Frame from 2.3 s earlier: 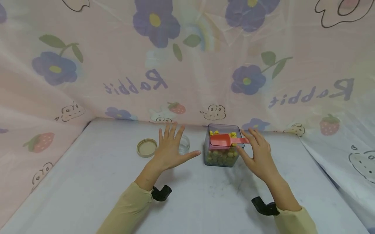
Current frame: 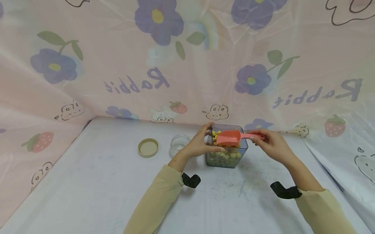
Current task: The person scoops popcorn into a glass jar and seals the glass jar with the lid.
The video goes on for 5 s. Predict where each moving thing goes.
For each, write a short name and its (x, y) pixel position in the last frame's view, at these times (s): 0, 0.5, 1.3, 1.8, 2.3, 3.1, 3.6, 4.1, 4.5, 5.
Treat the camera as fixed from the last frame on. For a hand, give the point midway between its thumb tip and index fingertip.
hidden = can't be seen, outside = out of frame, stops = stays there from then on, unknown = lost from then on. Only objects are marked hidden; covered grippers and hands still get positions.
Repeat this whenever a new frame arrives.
red plastic scoop: (233, 138) (239, 132) (236, 130) (234, 130) (230, 132) (230, 134) (229, 132) (226, 133) stops
right hand: (252, 137) (257, 131) (251, 127) (247, 125) (243, 128) (244, 132) (241, 128) (236, 130) (237, 131) (241, 132)

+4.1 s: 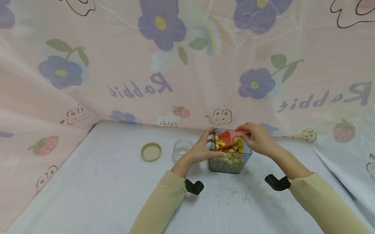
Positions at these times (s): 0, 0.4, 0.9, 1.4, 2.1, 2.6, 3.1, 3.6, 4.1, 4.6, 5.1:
red plastic scoop: (229, 138) (228, 139) (230, 139) (233, 138) (236, 138) (237, 137) (236, 136) (233, 136) (224, 136) (214, 136) (209, 139)
left hand: (223, 141) (223, 141) (223, 141) (222, 141) (223, 141) (223, 141) (223, 140) (220, 142) (205, 142) (193, 144) (187, 146)
right hand: (240, 135) (241, 136) (245, 137) (250, 136) (255, 138) (257, 138) (256, 137) (254, 137) (246, 137) (235, 139) (227, 145)

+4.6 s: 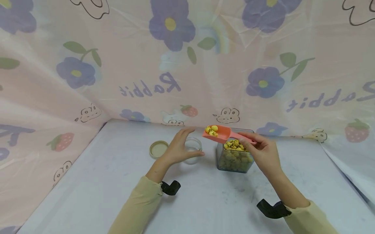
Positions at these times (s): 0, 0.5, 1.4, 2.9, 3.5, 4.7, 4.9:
red plastic scoop: (222, 135) (217, 138) (207, 147) (205, 149) (206, 147) (209, 152) (209, 152)
left hand: (201, 142) (195, 144) (194, 147) stops
right hand: (243, 137) (235, 143) (222, 153) (217, 153) (217, 148) (223, 161) (223, 160)

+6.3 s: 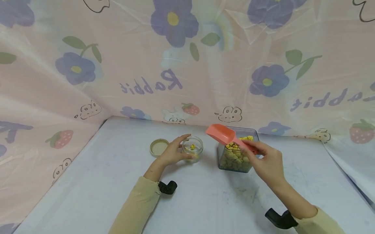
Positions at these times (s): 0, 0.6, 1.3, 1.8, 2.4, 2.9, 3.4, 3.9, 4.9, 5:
red plastic scoop: (226, 136) (246, 131) (252, 134) (252, 137) (253, 138) (253, 139) (250, 142) (245, 145) stops
left hand: (194, 146) (194, 146) (205, 141) (218, 139) (226, 138) (231, 136) (233, 137) stops
right hand: (246, 146) (267, 138) (273, 137) (271, 136) (272, 135) (270, 135) (263, 139) (258, 144) (263, 143) (264, 143)

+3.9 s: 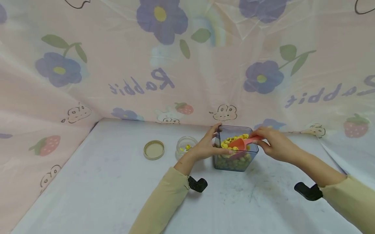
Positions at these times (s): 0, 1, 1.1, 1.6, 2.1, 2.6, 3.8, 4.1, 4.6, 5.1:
red plastic scoop: (241, 144) (242, 142) (242, 142) (241, 141) (243, 141) (244, 139) (242, 135) (241, 135) (235, 136) (224, 139)
left hand: (228, 136) (229, 136) (229, 136) (229, 136) (229, 136) (229, 136) (227, 137) (224, 140) (212, 141) (201, 141)
right hand: (254, 143) (258, 142) (260, 142) (259, 141) (262, 141) (264, 141) (262, 138) (262, 138) (256, 140) (244, 143)

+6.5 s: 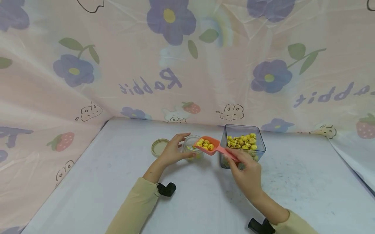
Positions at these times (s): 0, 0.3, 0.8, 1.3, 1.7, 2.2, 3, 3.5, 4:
red plastic scoop: (212, 146) (211, 148) (210, 148) (209, 146) (210, 146) (212, 147) (213, 151) (214, 149) (220, 142)
right hand: (228, 154) (226, 155) (226, 155) (222, 153) (222, 150) (225, 153) (229, 160) (231, 158) (240, 151)

